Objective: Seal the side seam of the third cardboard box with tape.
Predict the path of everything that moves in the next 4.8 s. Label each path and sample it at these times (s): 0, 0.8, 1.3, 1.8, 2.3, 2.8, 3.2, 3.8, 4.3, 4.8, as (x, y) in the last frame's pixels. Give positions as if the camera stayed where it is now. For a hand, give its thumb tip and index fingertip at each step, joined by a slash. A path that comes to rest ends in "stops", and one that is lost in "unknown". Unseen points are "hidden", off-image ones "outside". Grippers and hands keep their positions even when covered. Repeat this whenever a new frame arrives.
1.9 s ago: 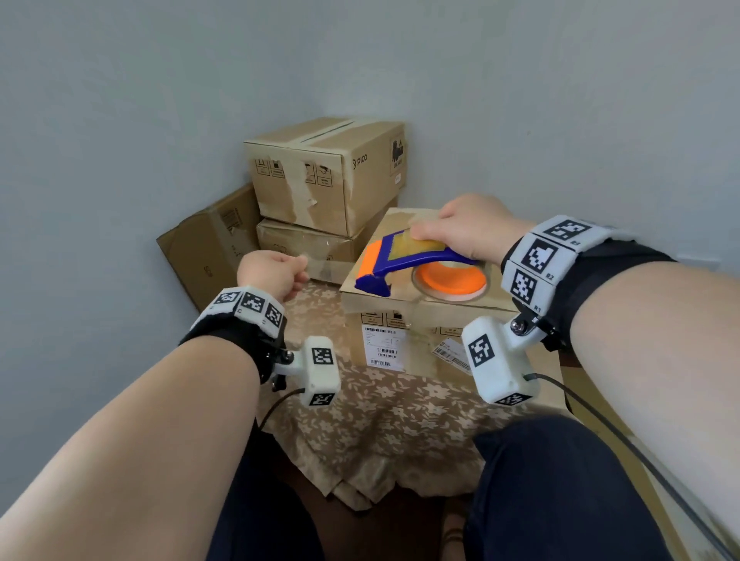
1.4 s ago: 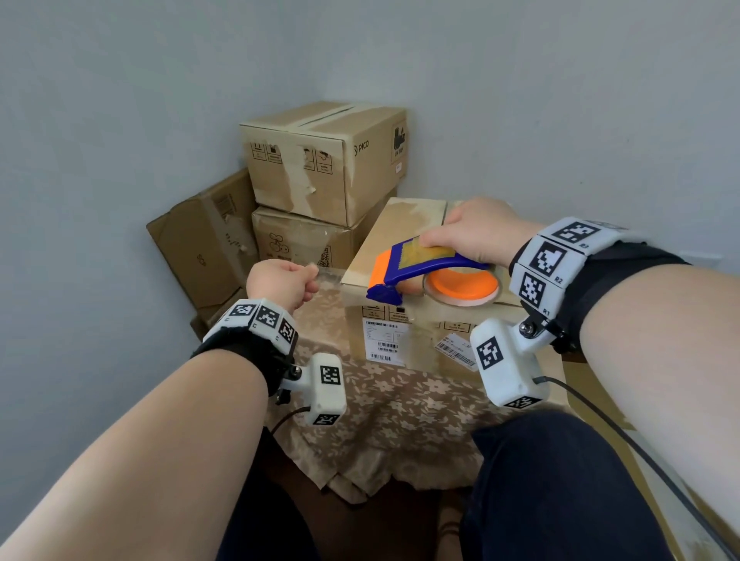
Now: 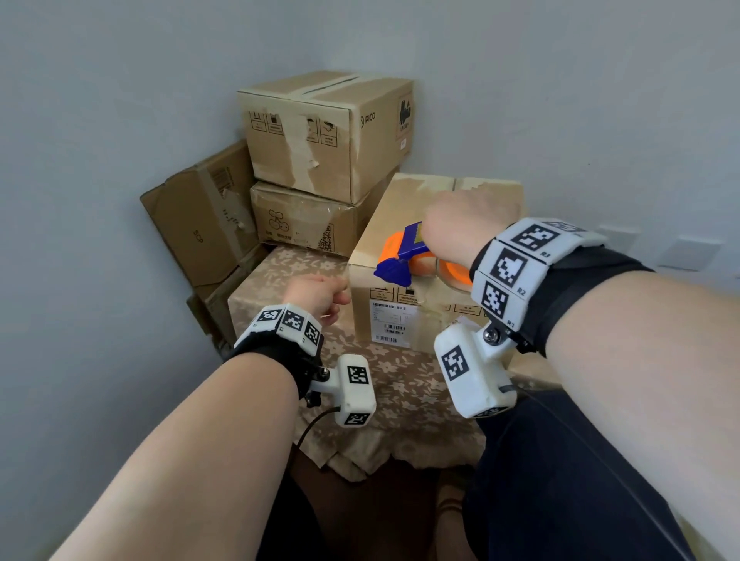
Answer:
blue and orange tape dispenser: (420, 254) (489, 214) (489, 214) (489, 214) (489, 214) (489, 214) (489, 214) (489, 214) (478, 239) (455, 233)
left hand: (345, 280)/(341, 284) (349, 276)/(351, 281) (370, 285)/(364, 296) (339, 254)/(368, 263) (352, 255)/(394, 259) (349, 267)/(389, 282) (356, 253)/(402, 261) (391, 291)/(381, 243) (398, 279)/(416, 256) (366, 266)/(382, 252)
right hand: (434, 233)/(444, 238) (367, 245)/(346, 238) (382, 311)/(368, 250) (391, 310)/(374, 250) (390, 307)/(375, 248) (388, 306)/(372, 245) (388, 305)/(373, 246) (420, 293)/(380, 241) (463, 262)/(471, 181) (495, 260)/(499, 230)

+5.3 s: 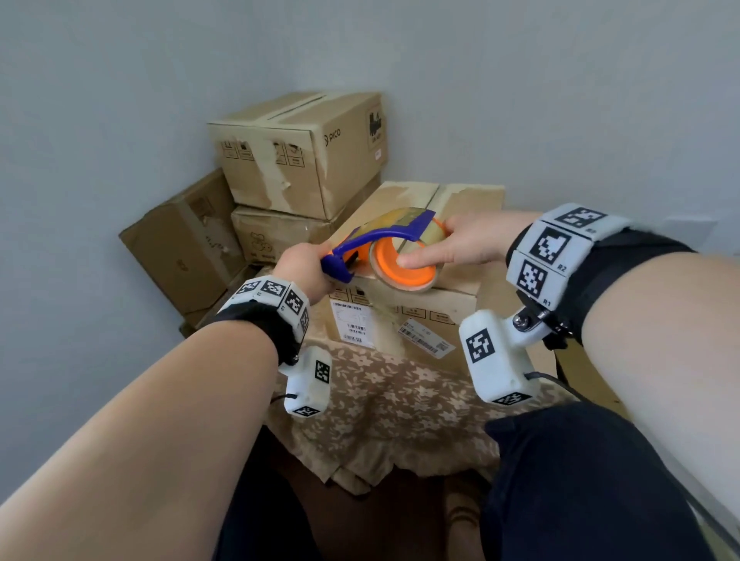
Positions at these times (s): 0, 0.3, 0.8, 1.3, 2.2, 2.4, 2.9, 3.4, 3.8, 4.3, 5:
blue and orange tape dispenser: (388, 248) (388, 246) (392, 250) (372, 245) (418, 253) (428, 251) (471, 266) (470, 269) (466, 270) (435, 271) (519, 289)
cardboard box with white shipping labels: (410, 273) (412, 271) (421, 271) (426, 276) (434, 276) (433, 277) (438, 272) (443, 272) (441, 274) (426, 276) (422, 271)
left hand: (332, 286)/(338, 262) (336, 279)/(340, 267) (340, 277)/(353, 254) (344, 264)/(328, 277) (360, 282)/(357, 266) (356, 280)/(356, 263) (357, 274)/(363, 245) (377, 313)/(383, 238) (391, 324)/(401, 246) (381, 320)/(383, 255) (380, 318)/(392, 246)
right hand: (381, 259)/(422, 256) (379, 252)/(408, 238) (395, 227)/(407, 255) (377, 217)/(386, 246) (429, 220)/(435, 236) (431, 219)/(436, 231) (457, 228)/(477, 242) (454, 230)/(479, 247) (449, 239)/(468, 261) (422, 228)/(446, 256) (499, 240)/(534, 257)

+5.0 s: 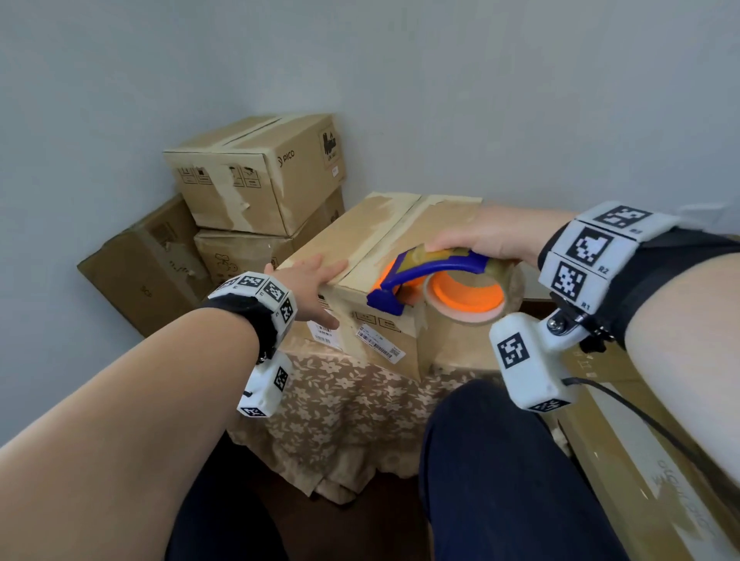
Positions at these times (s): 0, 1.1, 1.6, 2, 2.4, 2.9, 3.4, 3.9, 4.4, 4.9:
blue and orange tape dispenser: (445, 283) (448, 291) (457, 294) (473, 299) (480, 283) (443, 263) (456, 259) (493, 271) (497, 296) (470, 301)
cardboard box with white shipping labels: (382, 278) (394, 277) (397, 276) (395, 275) (390, 268) (390, 241) (400, 236) (404, 235) stops
left hand: (339, 324)/(347, 256) (389, 344)/(387, 254) (391, 344)/(395, 257) (388, 344)/(398, 261) (407, 310)/(407, 248) (392, 274)/(397, 238) (423, 275)/(401, 239) (422, 275)/(394, 230) (395, 305)/(393, 230) (420, 248)/(387, 245)
right hand: (429, 242)/(455, 254) (439, 253)/(476, 259) (444, 263)/(486, 277) (457, 268)/(505, 280) (468, 248)/(511, 263) (441, 235)/(467, 256) (458, 233)/(487, 251) (490, 241)/(532, 254) (486, 263)/(523, 282) (464, 270)/(491, 282)

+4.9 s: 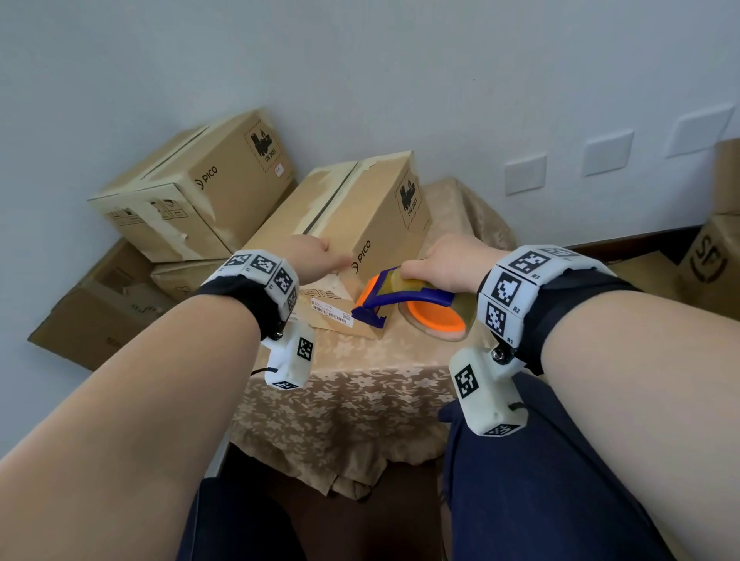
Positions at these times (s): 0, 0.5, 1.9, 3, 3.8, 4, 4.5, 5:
blue and orange tape dispenser: (414, 302) (407, 300) (394, 284) (382, 209) (316, 212) (336, 216) stops
cardboard box with white shipping labels: (343, 237) (340, 239) (327, 243) (319, 250) (314, 254) (308, 265) (303, 273) (302, 273)
left hand: (353, 251)/(325, 251) (358, 266)/(326, 274) (357, 274)/(328, 274) (301, 281)/(323, 241) (307, 265)/(321, 255) (317, 266)/(318, 272) (338, 284)/(324, 283) (335, 280)/(324, 283)
right hand: (402, 268)/(433, 277) (386, 266)/(421, 279) (386, 254)/(399, 254) (392, 204)/(389, 215) (334, 217)/(320, 218) (364, 255)/(336, 251) (372, 291)/(358, 268) (363, 288)/(361, 270)

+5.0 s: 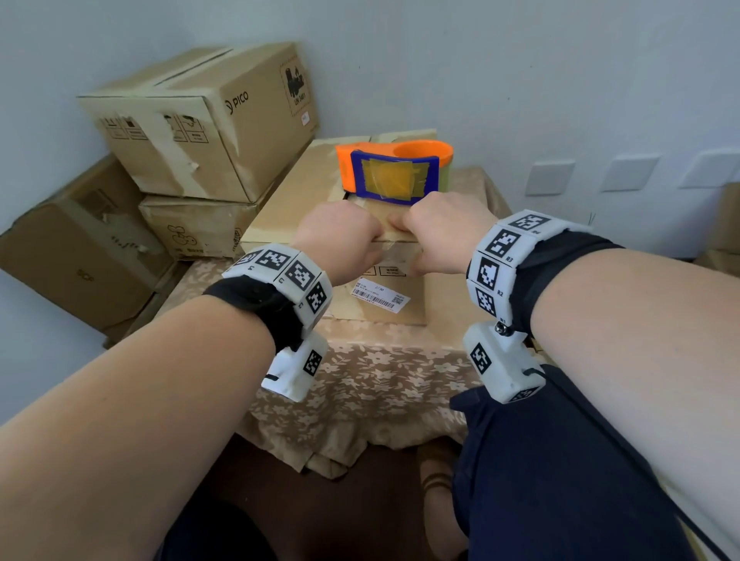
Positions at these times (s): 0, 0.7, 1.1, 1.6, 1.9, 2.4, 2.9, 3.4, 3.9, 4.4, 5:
cardboard box with white shipping labels: (345, 229) (342, 231) (343, 230) (361, 243) (365, 252) (349, 248) stops
left hand: (383, 243)/(366, 245) (380, 239)/(369, 244) (383, 235)/(368, 242) (421, 238)/(396, 254) (307, 227)/(334, 217) (257, 300)/(283, 238) (278, 315)/(277, 255) (280, 292)/(281, 236) (275, 277)/(282, 244) (273, 280)/(253, 277) (283, 297)/(261, 279)
right hand: (410, 257)/(411, 237) (394, 248)/(401, 230) (396, 233)/(395, 227) (434, 237)/(433, 236) (400, 251)/(412, 238) (299, 279)/(310, 261) (282, 275)/(306, 256) (270, 272)/(309, 255) (272, 270)/(319, 257) (296, 283)/(324, 258) (279, 286)/(327, 266)

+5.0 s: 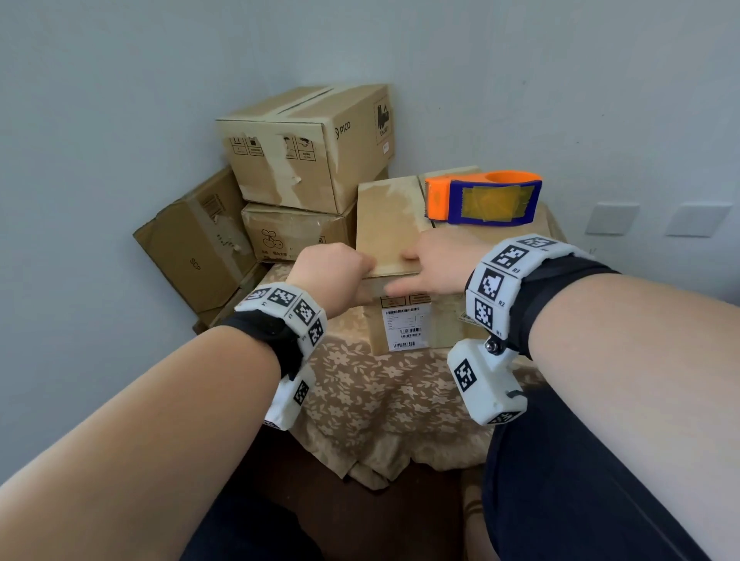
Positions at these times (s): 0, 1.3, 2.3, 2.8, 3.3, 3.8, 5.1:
left hand: (380, 293)/(361, 276) (431, 279)/(421, 243) (420, 303)/(426, 250) (389, 302)/(415, 243) (390, 297)/(418, 248) (360, 276)/(393, 241) (479, 272)/(471, 237)
right hand: (382, 282)/(417, 272) (425, 275)/(443, 262) (427, 297)/(436, 266) (425, 300)/(431, 264) (425, 303)/(430, 267) (425, 262)/(440, 251) (481, 264)/(491, 255)

